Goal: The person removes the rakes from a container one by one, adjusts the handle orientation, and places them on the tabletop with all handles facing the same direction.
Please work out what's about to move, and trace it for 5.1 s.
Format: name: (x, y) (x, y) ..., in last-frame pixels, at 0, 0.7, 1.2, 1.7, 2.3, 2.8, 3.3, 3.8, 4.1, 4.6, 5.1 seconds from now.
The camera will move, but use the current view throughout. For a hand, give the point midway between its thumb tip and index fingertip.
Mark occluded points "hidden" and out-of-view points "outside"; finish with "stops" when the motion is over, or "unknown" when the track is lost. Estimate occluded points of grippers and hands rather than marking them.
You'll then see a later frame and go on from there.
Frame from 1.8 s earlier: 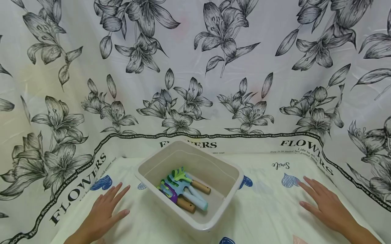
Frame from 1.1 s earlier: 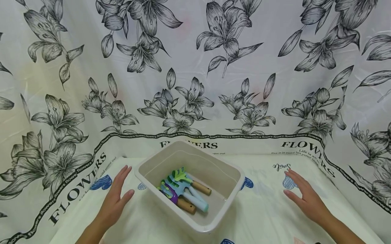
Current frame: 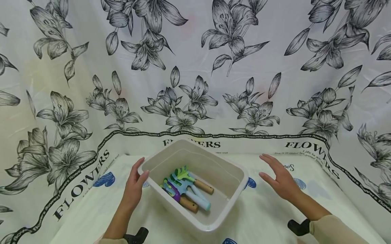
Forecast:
light blue plastic rake: (189, 192) (189, 192) (189, 192) (189, 192) (189, 192) (189, 192) (189, 192) (189, 192) (189, 192) (187, 186) (187, 182)
right hand: (256, 166) (239, 144) (218, 140) (195, 139) (174, 142) (172, 159) (174, 182) (176, 194) (177, 194) (177, 186) (180, 181)

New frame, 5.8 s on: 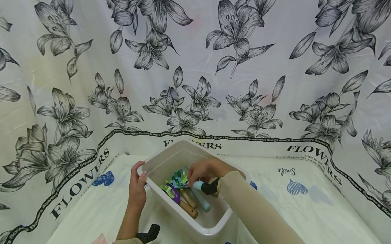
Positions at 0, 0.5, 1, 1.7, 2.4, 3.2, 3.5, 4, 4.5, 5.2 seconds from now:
light blue plastic rake: (189, 184) (187, 181) (180, 169) (187, 165) (217, 162) (249, 161) (256, 168) (257, 179) (256, 179) (255, 175)
right hand: (186, 185) (182, 178) (178, 168) (185, 165) (215, 166) (245, 161) (251, 169) (251, 181) stops

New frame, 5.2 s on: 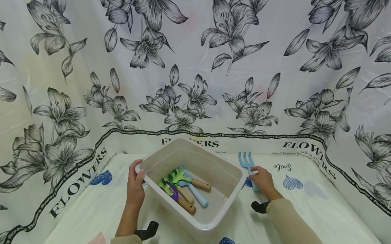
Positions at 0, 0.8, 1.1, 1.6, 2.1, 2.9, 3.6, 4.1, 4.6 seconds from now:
right hand: (247, 175) (245, 150) (239, 145) (226, 138) (208, 132) (179, 137) (176, 162) (180, 176) (181, 188)

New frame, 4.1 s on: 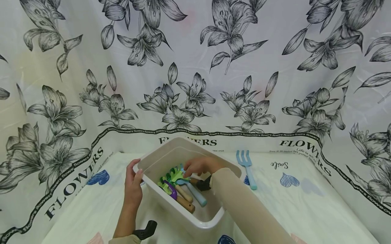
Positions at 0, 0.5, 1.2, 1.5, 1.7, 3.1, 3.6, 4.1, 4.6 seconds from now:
light green rake with wooden handle: (189, 179) (189, 179) (189, 179) (183, 176) (181, 175) (186, 168) (188, 159) (195, 154) (205, 151)
right hand: (179, 175) (180, 187) (178, 190) (179, 191) (174, 189) (175, 155) (177, 148) (189, 151) (209, 147)

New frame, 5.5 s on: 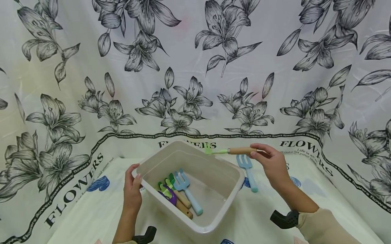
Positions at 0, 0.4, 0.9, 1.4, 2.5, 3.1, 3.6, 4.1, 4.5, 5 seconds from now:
light green rake with wooden handle: (229, 151) (243, 153) (258, 162) (268, 169) (262, 168) (261, 168) (257, 165) stops
right hand: (247, 150) (258, 156) (269, 167) (273, 174) (265, 182) (266, 177) (259, 157) (239, 137) (220, 131) (199, 127)

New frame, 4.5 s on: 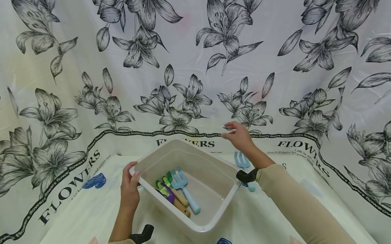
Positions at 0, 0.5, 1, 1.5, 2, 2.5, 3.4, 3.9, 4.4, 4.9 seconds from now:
light blue plastic rake: (184, 190) (184, 190) (184, 190) (184, 190) (184, 190) (186, 190) (178, 177) (178, 168) (180, 163) (174, 159)
right hand: (219, 130) (199, 125) (176, 133) (168, 152) (167, 177) (171, 194) (165, 177) (168, 161) (173, 150) (176, 139)

